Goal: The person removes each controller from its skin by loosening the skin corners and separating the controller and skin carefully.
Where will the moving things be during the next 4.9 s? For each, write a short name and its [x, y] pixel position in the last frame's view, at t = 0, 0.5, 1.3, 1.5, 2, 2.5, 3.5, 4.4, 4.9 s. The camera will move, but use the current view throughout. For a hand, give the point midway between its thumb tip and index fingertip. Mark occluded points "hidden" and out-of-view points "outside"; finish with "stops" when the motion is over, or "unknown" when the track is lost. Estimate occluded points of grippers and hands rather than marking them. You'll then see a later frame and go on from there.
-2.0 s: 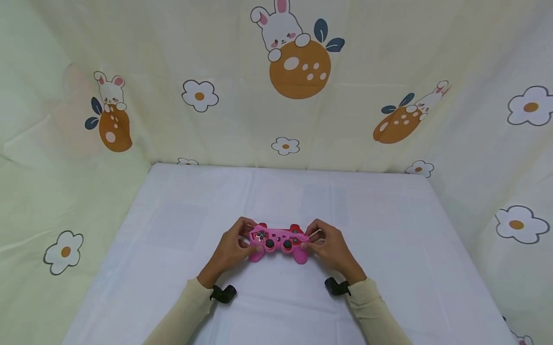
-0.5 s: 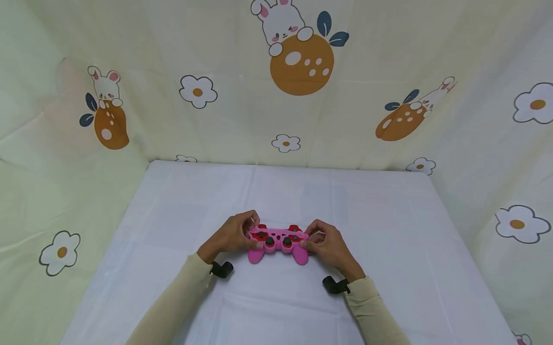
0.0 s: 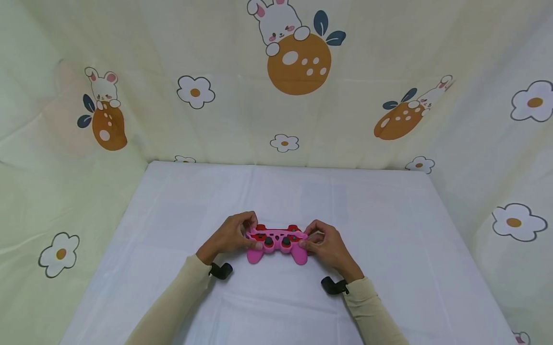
left hand: [267, 236] [267, 235] [266, 237] [266, 238] [270, 234] [283, 237] [288, 237] [286, 241] [287, 242]
right hand: [310, 238] [310, 239] [310, 238] [310, 239] [307, 234] [289, 236] [289, 232] [293, 239] [290, 245]

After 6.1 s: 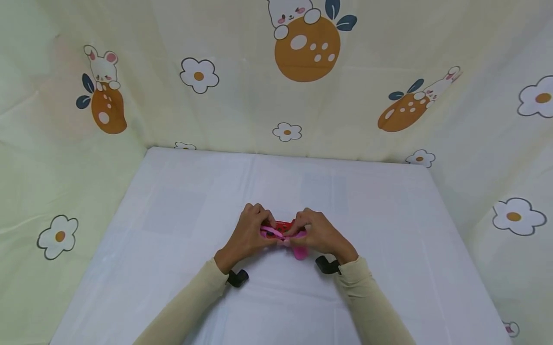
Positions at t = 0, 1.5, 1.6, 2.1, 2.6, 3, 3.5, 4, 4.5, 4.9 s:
red game controller: [283, 228] [271, 229] [270, 228] [275, 225] [274, 226] [274, 225] [278, 226] stops
pink silicone controller skin: [283, 238] [275, 235] [275, 236] [269, 236] [268, 238] [268, 237] [277, 238] stops
left hand: [286, 233] [280, 232] [281, 233] [278, 232] [275, 235] [276, 236] [269, 228] [269, 229] [267, 231] [267, 234]
right hand: [294, 238] [278, 226] [279, 229] [280, 236] [281, 240] [281, 237] [295, 228] [305, 235] stops

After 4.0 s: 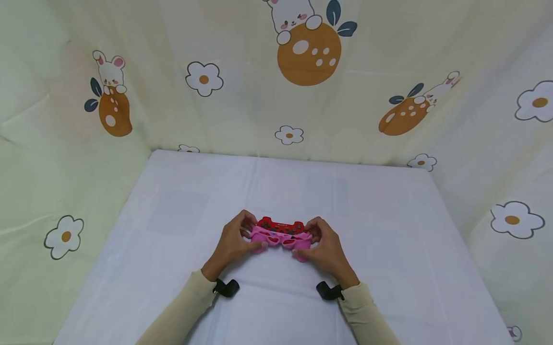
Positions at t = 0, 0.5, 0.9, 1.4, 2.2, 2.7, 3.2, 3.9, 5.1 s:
red game controller: [282, 229] [282, 229] [281, 229] [282, 230] [283, 230] [282, 229] [282, 230] [283, 230] [281, 216]
pink silicone controller skin: [281, 240] [281, 240] [281, 240] [281, 242] [281, 242] [281, 242] [280, 244] [281, 247] [281, 227]
left hand: [271, 231] [270, 233] [269, 236] [269, 240] [271, 244] [270, 245] [268, 248] [268, 245] [267, 228]
right hand: [308, 238] [310, 239] [309, 238] [311, 242] [313, 249] [314, 247] [314, 250] [314, 249] [314, 231]

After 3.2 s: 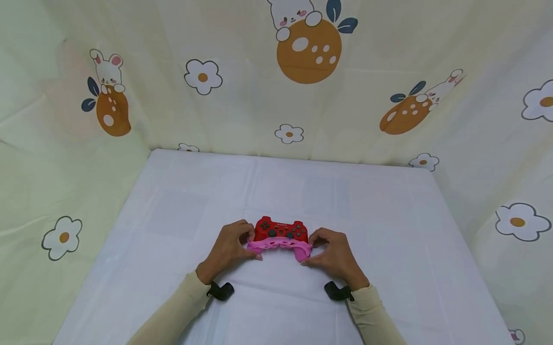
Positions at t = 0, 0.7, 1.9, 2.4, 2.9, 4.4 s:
red game controller: [281, 230] [282, 230] [280, 216] stops
pink silicone controller skin: [279, 244] [280, 248] [280, 227] stops
left hand: [267, 248] [267, 245] [265, 228] stops
right hand: [313, 251] [313, 250] [313, 232] stops

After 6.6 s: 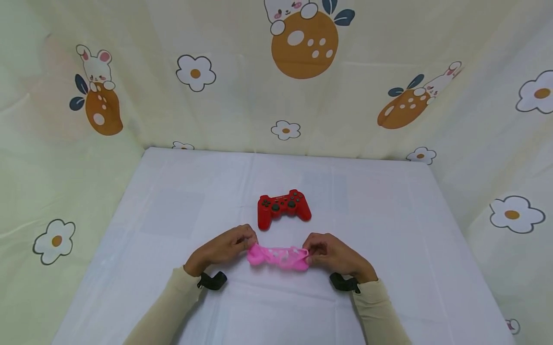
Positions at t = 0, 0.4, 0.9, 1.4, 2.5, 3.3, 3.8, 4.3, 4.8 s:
pink silicone controller skin: [279, 258] [279, 259] [273, 259] [265, 255] [274, 252] [272, 248] [270, 250] [274, 252] [283, 254]
left hand: [265, 244] [267, 238] [257, 253] [262, 253] [261, 253] [259, 248] [251, 255] [266, 238] [296, 234]
right hand: [313, 256] [312, 249] [277, 251] [268, 245] [278, 232] [274, 229] [273, 228] [306, 230] [308, 248]

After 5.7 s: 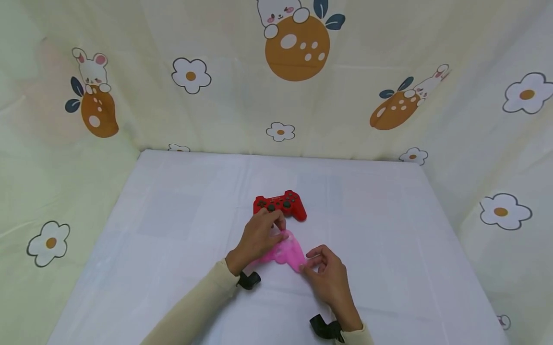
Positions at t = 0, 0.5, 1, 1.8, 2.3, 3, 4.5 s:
pink silicone controller skin: [280, 250] [274, 249] [273, 250] [270, 245] [253, 222] [222, 194] [215, 197]
left hand: [294, 230] [265, 228] [260, 240] [261, 240] [241, 222] [211, 194] [208, 185]
right hand: [312, 258] [314, 252] [308, 250] [304, 249] [286, 227] [254, 199] [242, 198]

